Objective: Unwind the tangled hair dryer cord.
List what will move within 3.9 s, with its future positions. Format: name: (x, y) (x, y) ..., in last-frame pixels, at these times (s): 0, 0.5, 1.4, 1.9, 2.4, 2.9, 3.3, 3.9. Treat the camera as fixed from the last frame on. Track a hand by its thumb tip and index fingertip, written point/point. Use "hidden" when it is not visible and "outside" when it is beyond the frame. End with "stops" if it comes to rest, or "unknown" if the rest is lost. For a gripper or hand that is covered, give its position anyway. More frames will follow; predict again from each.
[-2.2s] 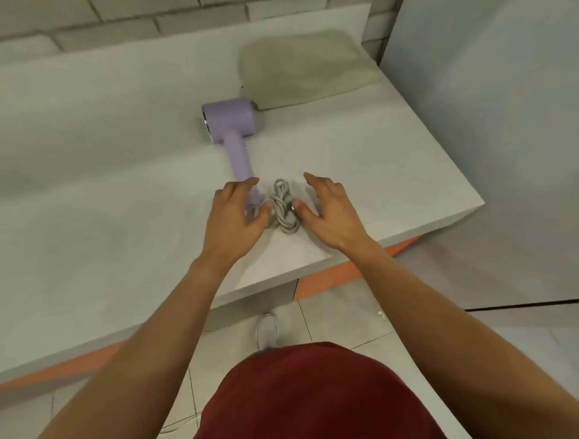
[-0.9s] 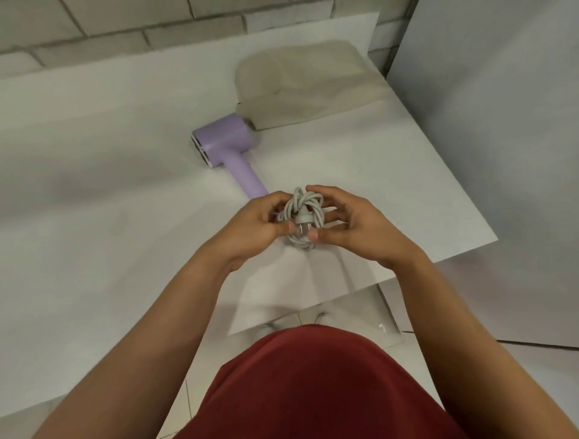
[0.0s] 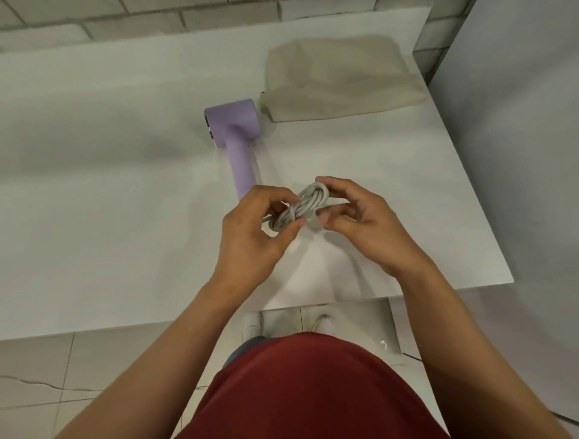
purple hair dryer with grey cord: (240, 161) (218, 163) (234, 151) (233, 154) (231, 156) stops
left hand: (302, 219)/(294, 201) (278, 233)/(274, 236) (295, 188)/(289, 176) (288, 196)/(292, 173) (285, 205)/(295, 186) (284, 201)/(294, 179) (283, 209)/(292, 186) (282, 213)/(297, 194)
right hand: (323, 215)/(316, 182) (290, 209)/(284, 190) (311, 190)/(311, 200) (296, 177)/(301, 176) (304, 187)/(307, 189) (311, 188)/(312, 194) (315, 188)/(312, 193) (315, 198)/(315, 204)

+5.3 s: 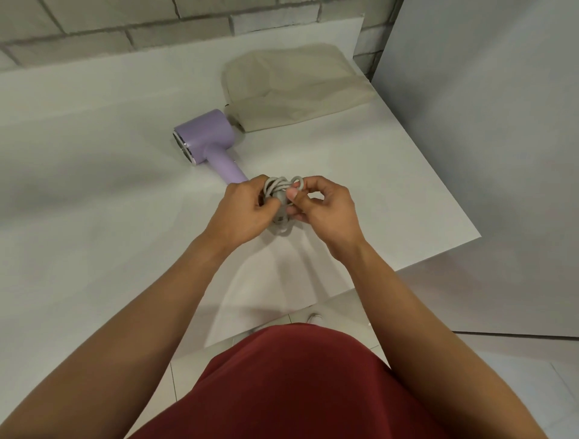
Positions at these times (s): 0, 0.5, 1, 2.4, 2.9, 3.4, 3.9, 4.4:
left hand: (276, 194)/(275, 199) (269, 203)/(277, 197) (268, 195)/(276, 193) (267, 186)/(276, 164) (274, 173)/(284, 166) (278, 182)/(286, 179) (268, 165)/(280, 166) (265, 176)/(272, 177)
right hand: (291, 193)/(291, 193) (319, 197)/(307, 194) (325, 198)/(310, 193) (284, 196)/(280, 190) (305, 178)/(299, 175) (305, 184)/(294, 159) (307, 176)/(303, 168) (343, 173)/(342, 171)

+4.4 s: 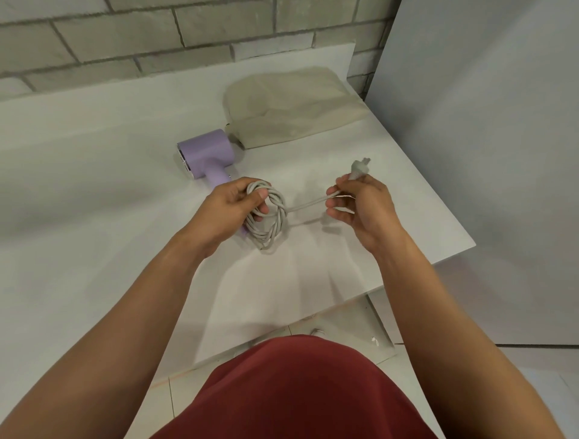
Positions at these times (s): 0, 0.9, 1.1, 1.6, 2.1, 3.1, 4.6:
purple hair dryer with grey cord: (217, 176) (223, 181) (224, 177) (227, 166) (228, 165) (219, 151) (250, 177)
left hand: (263, 189)/(270, 190) (282, 225)/(288, 206) (279, 229)/(294, 215) (249, 211)/(263, 181) (281, 174)/(276, 202) (283, 176)/(282, 191) (250, 156)/(260, 159)
right hand: (338, 185)/(337, 183) (315, 208)/(302, 193) (303, 224)/(279, 186) (300, 211)/(294, 202) (300, 207)/(296, 190) (299, 197)/(295, 190) (319, 182)/(303, 172)

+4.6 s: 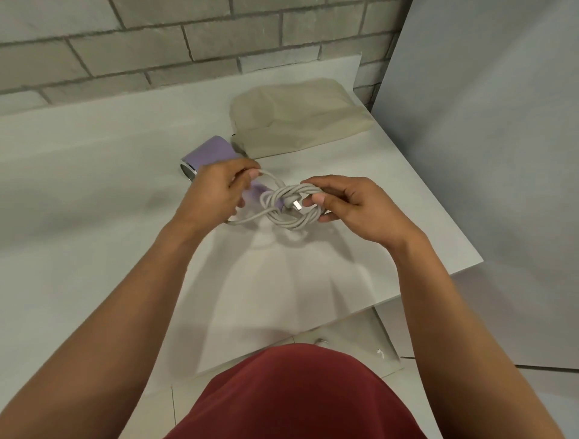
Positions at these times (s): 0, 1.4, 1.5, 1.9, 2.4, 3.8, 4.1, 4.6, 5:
purple hair dryer with grey cord: (251, 190) (242, 182) (239, 182) (233, 186) (254, 196) (225, 178) (237, 191) (240, 197) (256, 205)
left hand: (252, 169)/(261, 172) (295, 221)/(282, 194) (291, 218)/(286, 198) (285, 212)/(287, 203) (250, 186)/(254, 184) (265, 212)/(263, 180) (238, 241)/(237, 224) (215, 135)/(222, 127) (270, 172)/(274, 166)
right hand: (319, 196)/(303, 187) (311, 195)/(296, 187) (309, 198)/(295, 188) (293, 249)/(294, 223) (321, 209)/(314, 189) (322, 181)/(311, 168) (324, 181)/(313, 169) (323, 189)/(312, 177) (328, 195)/(317, 181)

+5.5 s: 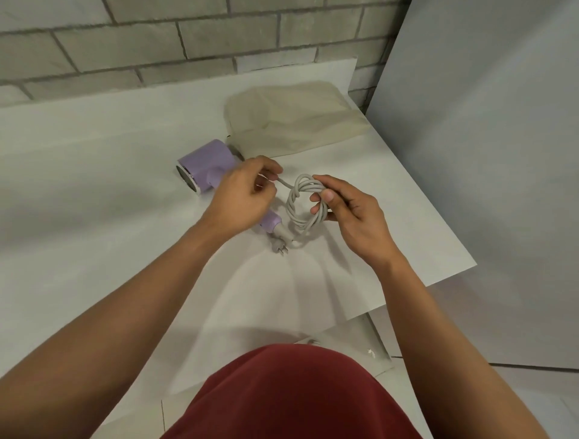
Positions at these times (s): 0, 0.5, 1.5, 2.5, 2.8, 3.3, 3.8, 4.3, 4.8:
purple hair dryer with grey cord: (220, 179) (221, 188) (195, 181) (214, 186) (216, 186) (218, 191) (217, 193) (217, 190) (215, 183)
left hand: (265, 183)/(276, 173) (291, 206)/(277, 194) (255, 206)/(248, 191) (268, 205)/(258, 217) (276, 201)/(258, 215) (283, 218)/(282, 207) (290, 214)/(291, 215) (286, 217)/(282, 214) (267, 205)/(270, 209)
right hand: (327, 191)/(315, 179) (312, 199)/(301, 184) (290, 199)/(291, 200) (303, 169)/(300, 167) (294, 195)/(281, 172) (303, 161)/(302, 158) (323, 175)/(314, 147) (298, 163)/(297, 160) (322, 166)/(314, 165)

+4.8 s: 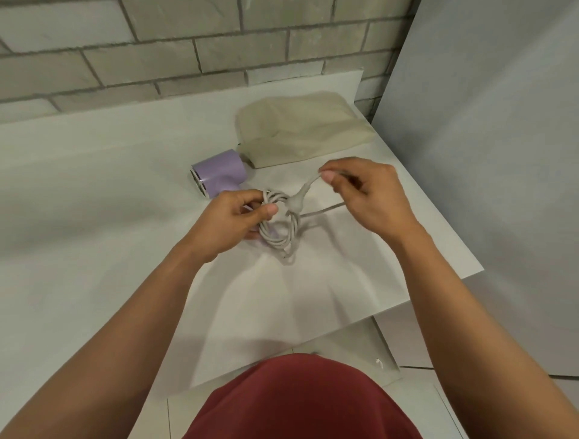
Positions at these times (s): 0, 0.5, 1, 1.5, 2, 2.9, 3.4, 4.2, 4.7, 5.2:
purple hair dryer with grey cord: (227, 186) (227, 192) (230, 190) (237, 191) (246, 192) (244, 181) (227, 171) (217, 158) (260, 183) (259, 183)
left hand: (276, 208)/(279, 212) (273, 225)/(280, 219) (273, 230)/(291, 217) (257, 241)/(283, 223) (278, 221)/(280, 215) (293, 220)/(275, 176) (284, 198)/(281, 214) (290, 183)/(288, 185) (252, 140)/(251, 148) (253, 153)/(256, 122)
right hand: (328, 171)/(321, 170) (348, 209)/(344, 214) (298, 203)/(294, 227) (302, 234)/(301, 225) (302, 234)/(303, 220) (301, 212)/(299, 198) (288, 221)/(284, 213) (291, 208)/(282, 204) (287, 202)/(283, 190) (291, 198)/(284, 198)

